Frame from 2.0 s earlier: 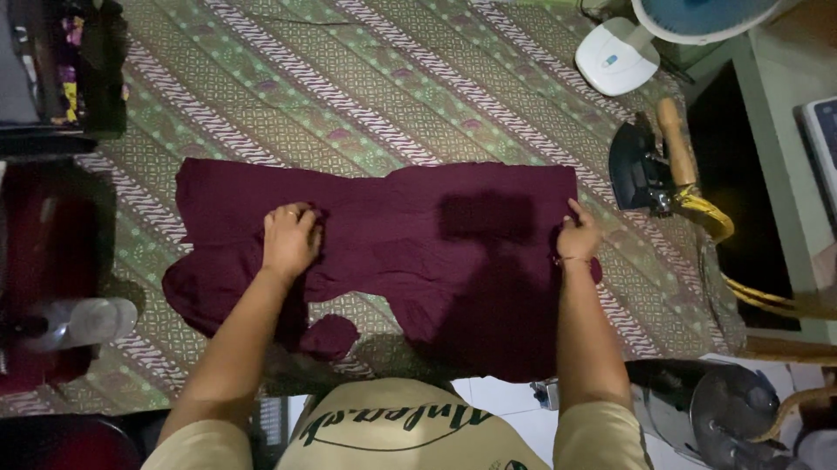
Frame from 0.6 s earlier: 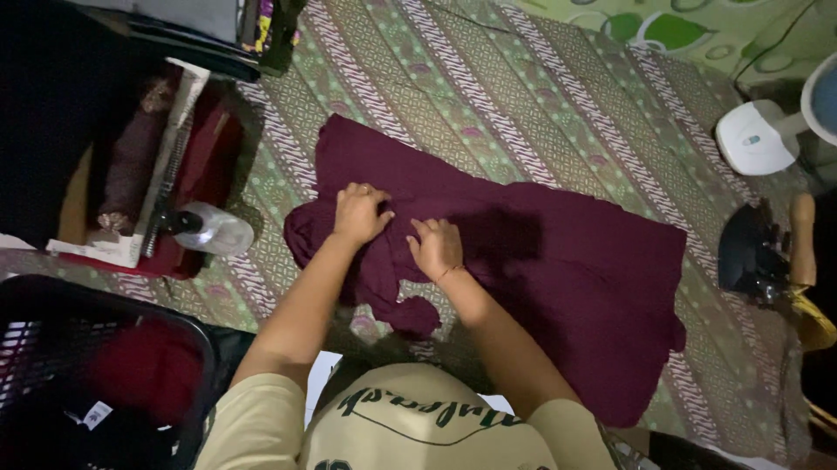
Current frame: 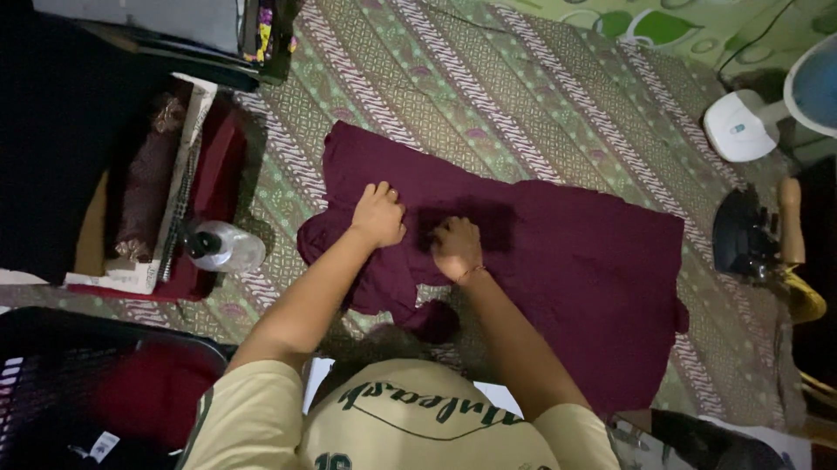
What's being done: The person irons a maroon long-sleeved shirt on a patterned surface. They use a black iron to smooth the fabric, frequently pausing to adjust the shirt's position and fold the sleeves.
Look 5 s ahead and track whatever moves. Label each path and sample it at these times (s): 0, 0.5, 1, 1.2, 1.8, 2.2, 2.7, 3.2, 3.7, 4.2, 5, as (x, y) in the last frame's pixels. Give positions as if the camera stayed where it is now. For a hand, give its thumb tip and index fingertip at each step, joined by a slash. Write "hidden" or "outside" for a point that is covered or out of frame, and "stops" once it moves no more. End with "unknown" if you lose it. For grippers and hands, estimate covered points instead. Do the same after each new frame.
maroon long-sleeved shirt: (494, 245) (509, 247) (511, 247) (507, 245) (494, 247) (496, 243) (499, 243) (498, 247) (491, 246) (495, 242) (505, 240)
left hand: (400, 227)/(395, 215) (370, 144)/(339, 120) (369, 127)/(364, 125) (369, 130)/(359, 127) (418, 218)/(412, 196) (429, 164)/(433, 144) (516, 191)/(504, 181) (507, 200)/(499, 191) (500, 197)/(493, 182) (513, 193)/(501, 183) (558, 242)/(558, 213)
right hand: (434, 245)/(434, 237) (438, 243)/(434, 226) (438, 249)/(432, 232) (439, 250)/(435, 232) (494, 246)/(499, 229) (566, 285)/(568, 274) (627, 228)/(633, 221) (629, 209)/(631, 208) (623, 204)/(633, 196) (603, 215)/(608, 210) (658, 255)/(666, 248)

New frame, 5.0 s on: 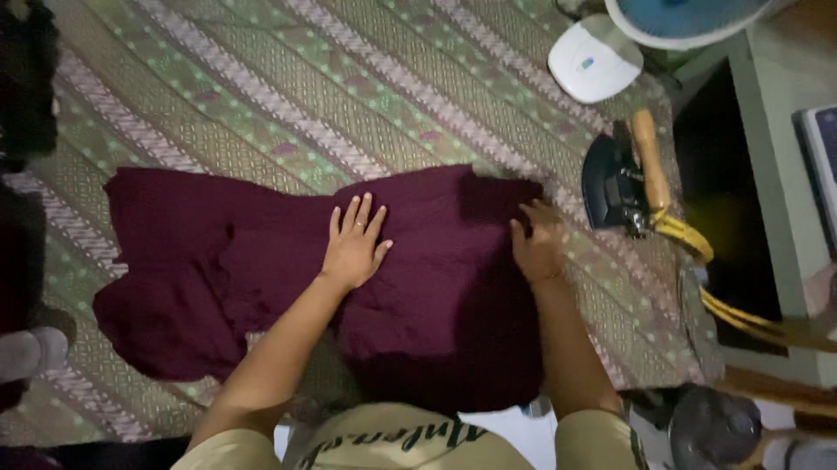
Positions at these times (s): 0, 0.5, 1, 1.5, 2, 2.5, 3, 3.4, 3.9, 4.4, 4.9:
maroon long-sleeved shirt: (327, 258) (342, 256) (341, 260) (327, 274) (319, 266) (280, 282) (329, 256) (356, 259) (356, 253) (335, 254) (342, 255)
left hand: (388, 242)/(382, 209) (374, 332)/(377, 303) (338, 320)/(337, 298) (238, 316)/(230, 295) (153, 276)/(137, 258) (132, 238)/(135, 232) (165, 185)/(138, 177) (179, 182)/(167, 180) (162, 183)/(155, 184) (252, 280)/(252, 254) (251, 268)/(251, 264)
right hand: (512, 221)/(519, 209) (469, 312)/(481, 286) (518, 280)/(519, 276) (489, 276)/(498, 268) (244, 392)/(265, 364) (222, 158)/(228, 146) (362, 208)/(369, 184) (408, 218)/(411, 210) (429, 143)/(436, 142) (387, 259)/(385, 230) (415, 230)/(418, 221)

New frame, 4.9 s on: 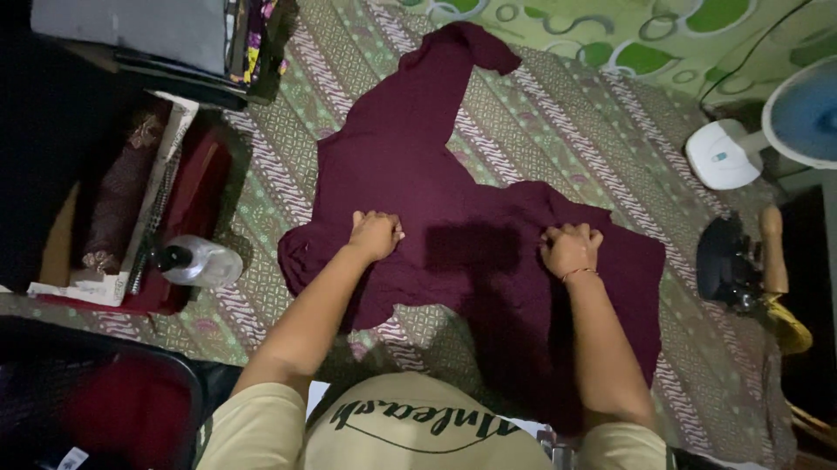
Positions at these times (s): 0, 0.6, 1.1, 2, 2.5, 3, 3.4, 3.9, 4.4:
left hand: (399, 235)/(395, 233) (395, 234)/(390, 231) (398, 229)/(394, 224) (391, 219)/(386, 216) (417, 243)/(418, 215) (415, 207)/(420, 204) (408, 202)/(412, 205) (394, 222)/(405, 216) (404, 236)/(397, 231)
right hand: (545, 246)/(547, 240) (598, 263)/(606, 258) (688, 305)/(691, 298) (715, 41)/(713, 36) (604, 34)/(605, 28) (463, 133)/(472, 127) (396, 251)/(404, 248) (441, 199)/(445, 197) (457, 180)/(465, 177)

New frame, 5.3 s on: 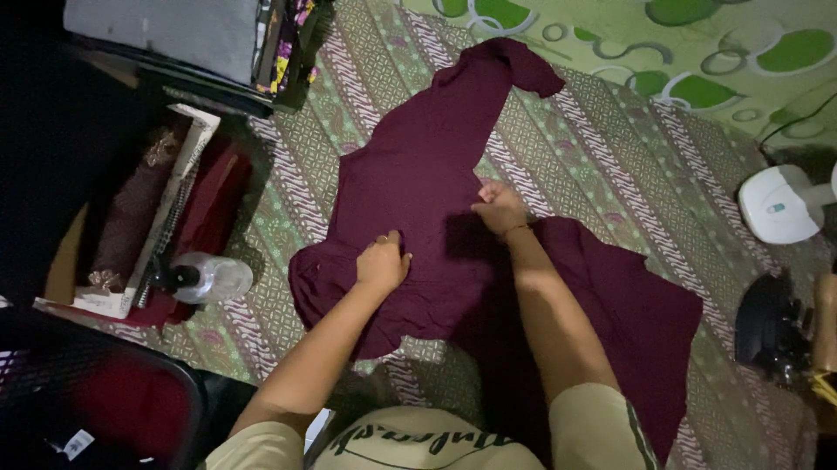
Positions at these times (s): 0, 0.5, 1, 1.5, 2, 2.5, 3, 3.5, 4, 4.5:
black iron with wooden handle: (779, 326) (779, 326) (779, 326) (779, 326) (779, 326) (779, 326) (779, 348) (754, 318) (698, 309) (479, 236)
left hand: (407, 258)/(394, 245) (404, 252)/(400, 247) (410, 244)/(410, 238) (440, 268)/(445, 245) (440, 283)/(439, 250) (448, 281)/(442, 249) (451, 273)/(427, 253) (415, 285)/(398, 266) (411, 272)/(406, 255) (359, 279)/(360, 267)
right hand: (471, 209)/(480, 197) (469, 212)/(468, 190) (503, 249)/(506, 238) (507, 254)/(511, 241) (476, 260)/(498, 240) (604, 322)/(617, 308) (791, 339)/(828, 340) (776, 299)/(797, 315) (730, 309)/(746, 290) (502, 220)/(494, 210)

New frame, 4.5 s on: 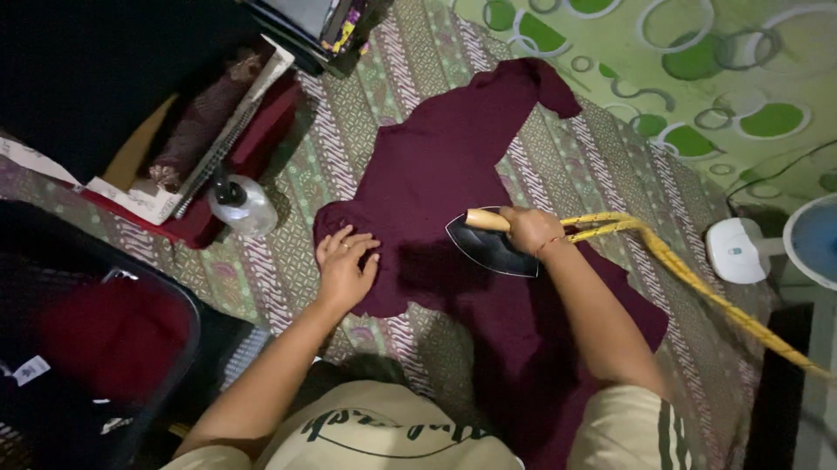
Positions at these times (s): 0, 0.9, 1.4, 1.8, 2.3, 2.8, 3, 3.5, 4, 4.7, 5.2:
maroon long-sleeved shirt: (471, 268) (471, 268) (471, 268) (471, 268) (471, 268) (471, 268) (471, 268) (469, 266) (483, 274) stops
black iron with wooden handle: (494, 240) (494, 251) (479, 252) (530, 274) (675, 405) (700, 422) stops
left hand: (375, 258)/(378, 247) (415, 216)/(421, 201) (413, 202)/(414, 201) (412, 219)/(415, 210) (434, 239)/(434, 217) (432, 248)/(433, 226) (433, 255)/(436, 233) (411, 308)/(413, 271) (421, 265)/(422, 252) (385, 284)/(383, 248) (417, 257)/(419, 262)
right hand: (513, 232)/(506, 222) (510, 245)/(507, 233) (492, 240)/(491, 231) (551, 276)/(547, 257) (701, 406)/(708, 400) (664, 370)/(684, 367) (523, 282)/(528, 275) (502, 250)/(509, 250) (468, 274)/(472, 261) (389, 326)/(377, 311) (417, 308)/(406, 294)

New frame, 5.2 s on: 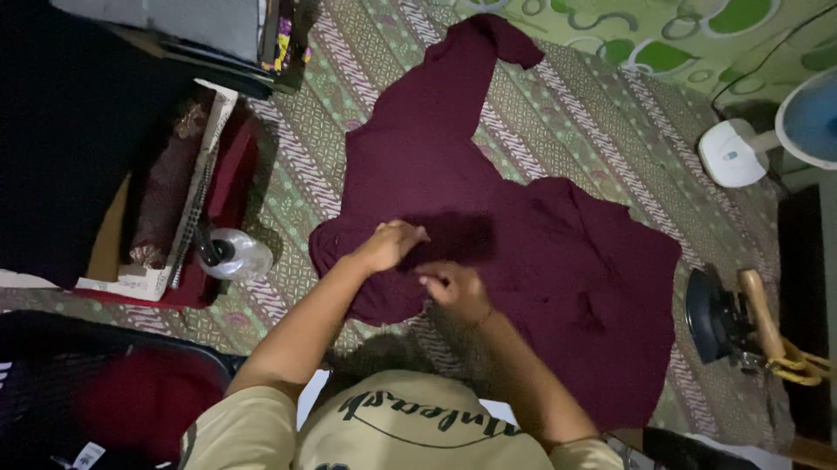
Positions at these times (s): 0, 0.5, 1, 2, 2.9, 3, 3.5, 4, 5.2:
maroon long-sleeved shirt: (489, 240) (485, 239) (486, 233) (488, 243) (480, 225) (480, 225) (480, 225) (480, 225) (491, 240)
black iron with wooden handle: (727, 317) (727, 317) (727, 317) (727, 317) (702, 312) (697, 308) (708, 281) (484, 206) (456, 189)
left hand: (420, 235)/(423, 239) (422, 228)/(411, 204) (417, 226)/(415, 208) (438, 220)/(442, 193) (444, 249)/(431, 217) (437, 259)/(420, 229) (397, 268)/(382, 244) (388, 267)/(380, 242) (360, 143)/(366, 136)
right hand: (432, 283)/(418, 273) (447, 170)/(445, 159) (437, 228)/(448, 214) (426, 261)/(428, 246) (719, 312)/(748, 307) (720, 309)/(730, 303) (737, 281)/(754, 288) (511, 192)/(509, 178) (473, 181)/(480, 168)

